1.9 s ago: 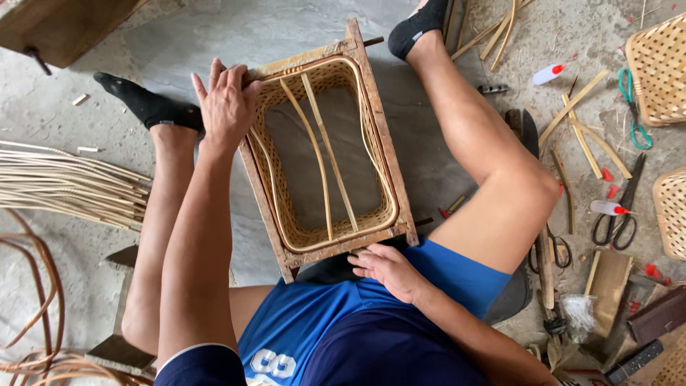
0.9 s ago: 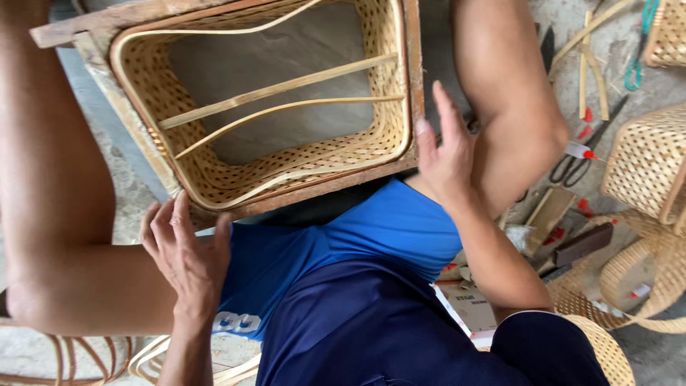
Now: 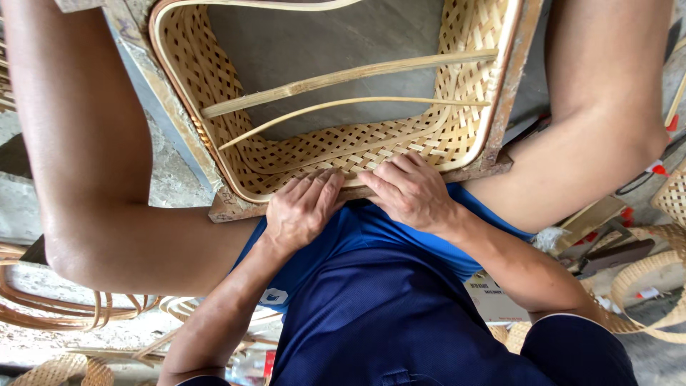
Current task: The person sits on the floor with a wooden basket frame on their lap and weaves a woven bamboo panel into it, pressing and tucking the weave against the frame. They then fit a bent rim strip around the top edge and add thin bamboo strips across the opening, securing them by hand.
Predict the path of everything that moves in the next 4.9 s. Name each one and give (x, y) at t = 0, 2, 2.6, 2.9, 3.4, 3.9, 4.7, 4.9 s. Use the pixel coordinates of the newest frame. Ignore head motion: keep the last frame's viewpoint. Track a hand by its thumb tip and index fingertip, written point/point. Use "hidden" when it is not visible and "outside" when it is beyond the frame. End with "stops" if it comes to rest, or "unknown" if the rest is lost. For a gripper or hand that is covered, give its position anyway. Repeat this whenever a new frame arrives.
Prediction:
wooden frame with woven bamboo basket: (332, 80) (328, 83) (312, 96) (321, 98) (307, 90) (343, 90) (343, 103) (347, 101)
long knife with wooden handle: (590, 170) (590, 170) (590, 170) (590, 170) (590, 170) outside outside (657, 331)
pale thin bamboo strip: (348, 75) (316, 122) (339, 125) (351, 136) (366, 141) stops
left hand: (342, 199)/(338, 171) (356, 214)/(351, 191) (350, 217)/(349, 174) (345, 205)/(341, 180) (318, 175)/(316, 164) (369, 178)/(365, 166) (387, 180)/(379, 171) (386, 181)/(379, 174)
right hand: (374, 201)/(362, 174) (418, 37)/(401, 24) (486, 135)/(522, 92) outside (586, 143)/(601, 142) (616, 234)/(623, 199) (594, 280)/(577, 230) (558, 265)/(559, 233)

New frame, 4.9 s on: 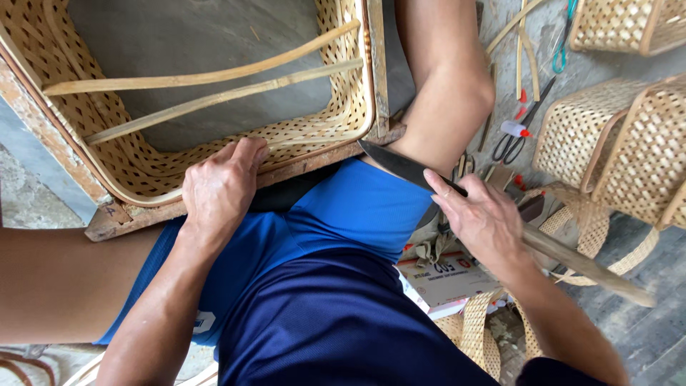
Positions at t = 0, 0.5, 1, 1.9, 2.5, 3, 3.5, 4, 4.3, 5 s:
wooden frame with woven bamboo basket: (204, 75) (222, 60) (209, 53) (157, 77) (168, 75) (193, 61) (201, 56) (196, 55) (218, 36) (241, 19)
long knife with wooden handle: (504, 222) (480, 204) (444, 181) (453, 154) (456, 145) stops
worn wooden beating stick: hidden hidden hidden hidden (560, 170) (432, 158) (446, 153) (422, 156) (386, 131) (219, 210)
left hand: (265, 152)/(257, 147) (267, 155)/(254, 134) (161, 185)/(148, 160) (233, 189)/(218, 153) (265, 180)/(251, 141) (276, 173)/(266, 134) (276, 173)/(266, 138) (274, 166)/(263, 139) (271, 145)/(265, 124) (321, 139)/(329, 116)
right hand: (436, 204)/(425, 173) (453, 215)/(436, 179) (420, 168)/(415, 141) (436, 93)/(452, 81) (543, 180)/(546, 157) (393, 151)/(373, 129) (387, 152)/(372, 131) (394, 149)/(377, 126) (319, 132)/(315, 98) (178, 204)/(151, 182)

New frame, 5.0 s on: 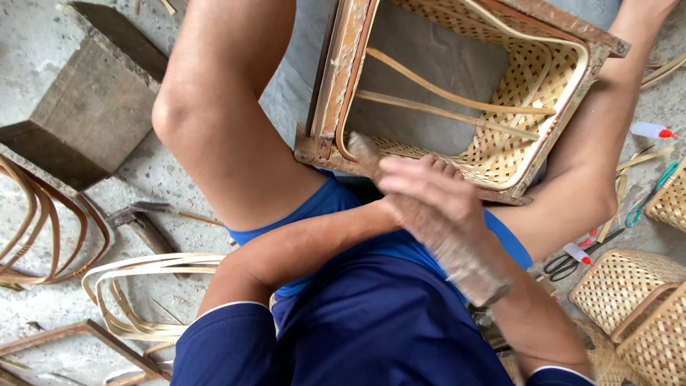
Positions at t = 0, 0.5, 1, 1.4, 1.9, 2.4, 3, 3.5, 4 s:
wooden frame with woven bamboo basket: (450, 91) (452, 82) (452, 68) (445, 89) (437, 96) (407, 105) (407, 124) (422, 98) (441, 99)
worn wooden beating stick: (429, 220) (452, 207) (405, 124) (472, 12) (610, 213) hidden hidden hidden hidden
pale thin bamboo strip: (448, 114) (448, 114) (448, 114) (448, 114) (448, 114) (448, 114) (448, 114) (448, 114) (423, 87)
left hand: (454, 200)/(468, 187) (454, 191)/(468, 179) (442, 179)/(451, 163) (434, 180)/(433, 173) (411, 177)/(415, 164) (393, 201)/(403, 169) (397, 207)/(404, 184) (403, 196)/(405, 180) (409, 186)/(407, 177)
right hand: (388, 198)/(396, 175) (386, 191)/(398, 161) (348, 111)/(349, 74) (396, 51)/(416, 17) (607, 197)/(622, 196) (460, 216)/(489, 174) (416, 214)/(417, 189) (425, 206)/(424, 174) (411, 99)/(412, 92)

